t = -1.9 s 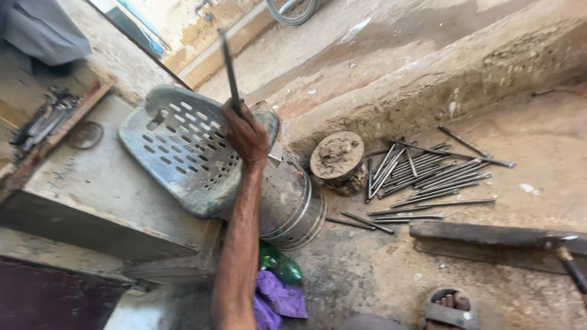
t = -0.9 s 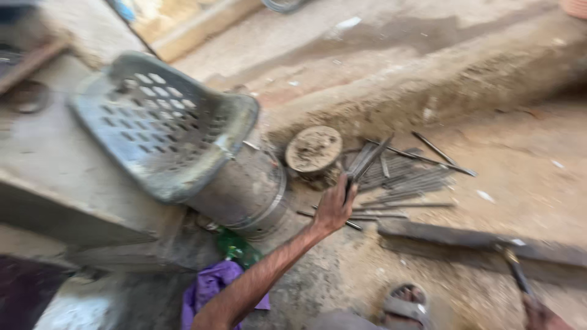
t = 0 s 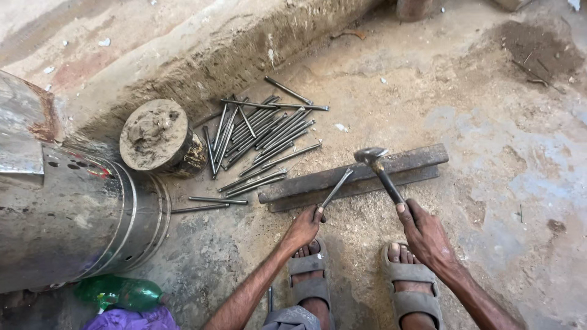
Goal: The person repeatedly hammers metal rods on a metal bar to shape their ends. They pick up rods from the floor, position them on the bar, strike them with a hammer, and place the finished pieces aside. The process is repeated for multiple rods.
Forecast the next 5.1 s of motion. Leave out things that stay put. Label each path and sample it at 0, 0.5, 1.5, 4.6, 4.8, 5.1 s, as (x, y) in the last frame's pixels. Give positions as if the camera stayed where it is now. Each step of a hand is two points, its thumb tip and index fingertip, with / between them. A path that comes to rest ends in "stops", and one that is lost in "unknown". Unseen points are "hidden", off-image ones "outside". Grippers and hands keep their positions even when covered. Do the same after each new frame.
hammer with dark handle: (383, 177) (383, 154) (407, 162) hidden hidden (415, 179)
steel rod: hidden hidden hidden outside outside (282, 285)
left hand: (320, 212)/(320, 216) (321, 209)/(319, 203) (324, 206)/(320, 208) outside outside (225, 285)/(221, 284)
right hand: (402, 208)/(405, 214) (409, 183)/(411, 190) (418, 196)/(417, 205) unknown

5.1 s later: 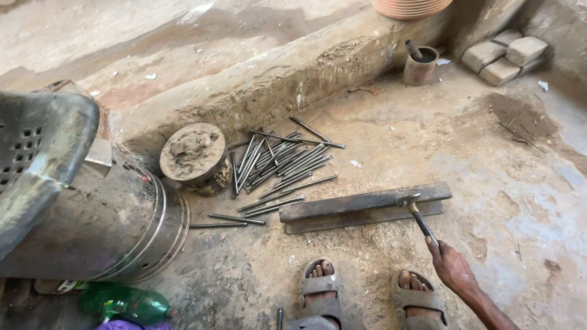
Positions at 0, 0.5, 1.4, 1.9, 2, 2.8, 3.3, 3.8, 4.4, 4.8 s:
hammer with dark handle: (419, 218) (415, 225) (429, 147) (402, 175) (413, 175) (416, 173) (405, 207) (399, 210) (401, 205) (399, 219)
steel rod: (286, 315) (348, 216) (346, 222) (346, 217) (349, 216) (349, 216) (350, 216) stops
left hand: (225, 312)/(221, 311) (324, 237)/(318, 235) (325, 240)/(320, 240) (327, 234)/(325, 232) (327, 236)/(325, 233) (330, 233)/(330, 226) (333, 236)/(330, 233) (333, 229)/(326, 224) (333, 233)/(327, 232) (333, 234)/(328, 234)
right hand: (430, 240)/(436, 250) (425, 247)/(432, 261) (442, 201)/(441, 218) (422, 218)/(423, 224) (422, 210)/(424, 221) (425, 212)/(427, 212) (418, 230)/(425, 243) (414, 232)/(420, 248) (419, 228)/(422, 242) (423, 236)/(424, 237)

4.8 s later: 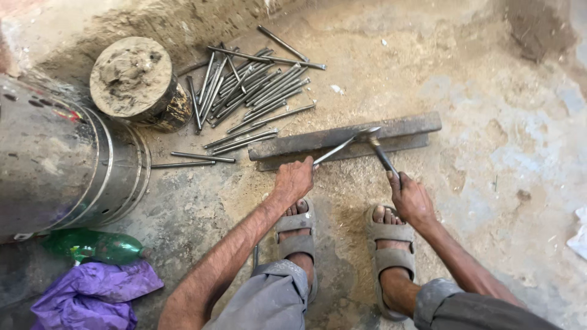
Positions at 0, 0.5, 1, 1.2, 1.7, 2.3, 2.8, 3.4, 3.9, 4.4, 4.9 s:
hammer with dark handle: (380, 152) (382, 151) (387, 144) (396, 131) (383, 148) (362, 150) (363, 142) (376, 146) (371, 146) (394, 113) (381, 129)
steel rod: (333, 151) (335, 149) (332, 151) (338, 153) (309, 179) (315, 147) (317, 147) (318, 154) (322, 151) (326, 148) (328, 147)
left hand: (311, 168)/(306, 168) (312, 169)/(307, 167) (306, 167)/(303, 163) (309, 175)/(306, 169) (301, 186)/(299, 183) (296, 165)/(286, 163) (295, 164)/(287, 162) (297, 171)/(291, 165) (295, 172)/(294, 170) (297, 167)/(296, 163) (299, 167)/(302, 156)
right hand: (403, 169)/(403, 169) (404, 161)/(406, 173) (393, 164)/(402, 176) (404, 159)/(408, 170) (392, 169)/(397, 181) (375, 169)/(380, 179) (382, 155)/(385, 162) (386, 171)/(391, 184) (382, 168)/(382, 183) (400, 159)/(392, 164) (395, 161)/(401, 166)

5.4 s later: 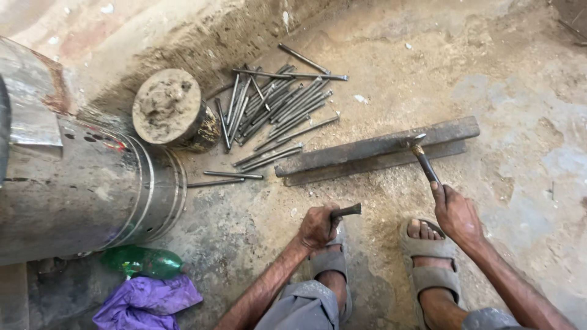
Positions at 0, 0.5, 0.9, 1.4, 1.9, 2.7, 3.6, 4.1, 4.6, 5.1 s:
hammer with dark handle: (424, 162) (419, 155) (419, 150) (405, 156) (419, 155) (419, 141) (448, 143) (441, 147) (432, 152) (424, 157)
steel rod: (343, 212) (365, 156) (365, 155) (363, 157) (364, 157) (365, 156) hidden hidden hidden (262, 72)
steel rod: hidden hidden hidden hidden hidden hidden hidden outside (250, 302) (355, 146)
left hand: (339, 217)/(337, 209) (341, 181)/(338, 178) (335, 178)/(337, 173) (337, 177)/(337, 174) (338, 176)/(335, 173) (334, 180)/(338, 167) (275, 142)/(243, 126) outside/(228, 329) (253, 318)/(247, 304) (337, 170)/(329, 164)
right hand: (436, 184)/(440, 197) (437, 182)/(436, 194) (431, 174)/(431, 185) (430, 175)/(430, 186) (435, 183)/(436, 197) (436, 176)/(433, 188) (461, 169)/(466, 188) unknown

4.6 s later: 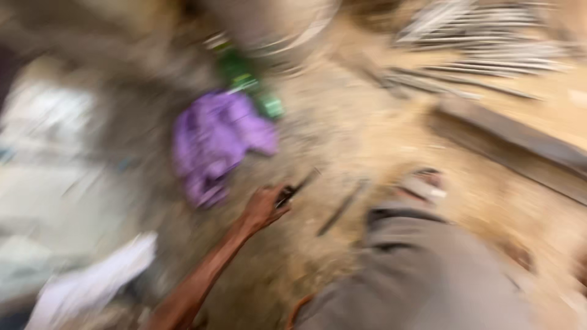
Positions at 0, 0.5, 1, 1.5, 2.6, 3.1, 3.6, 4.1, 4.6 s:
hammer with dark handle: (569, 210) (559, 207) outside outside (563, 205) outside outside (546, 189) (541, 197)
steel rod: (298, 187) (509, 143) (469, 151) (471, 152) (491, 156) (486, 157) (487, 157) (485, 155) (490, 156)
left hand: (292, 199)/(294, 186) (469, 150)/(461, 140) (441, 151)/(429, 148) (438, 153)/(426, 151) (458, 160)/(456, 148) (448, 158)/(441, 153) (450, 156)/(441, 151) (451, 154)/(445, 150) (445, 157)/(444, 149)

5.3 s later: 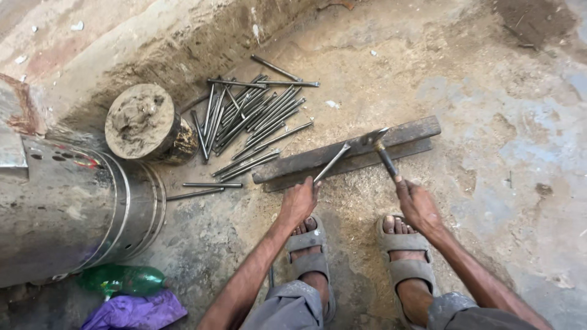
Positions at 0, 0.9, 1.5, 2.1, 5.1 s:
hammer with dark handle: (385, 158) (365, 165) (392, 145) (363, 156) hidden
left hand: (318, 184)/(310, 185) (312, 181)/(307, 181) (315, 186)/(310, 182) (314, 183)/(309, 178) (246, 120)/(254, 121)
right hand: (397, 178)/(399, 195) (387, 184)/(395, 193) (405, 173)/(407, 185) (385, 176)/(390, 187) unknown

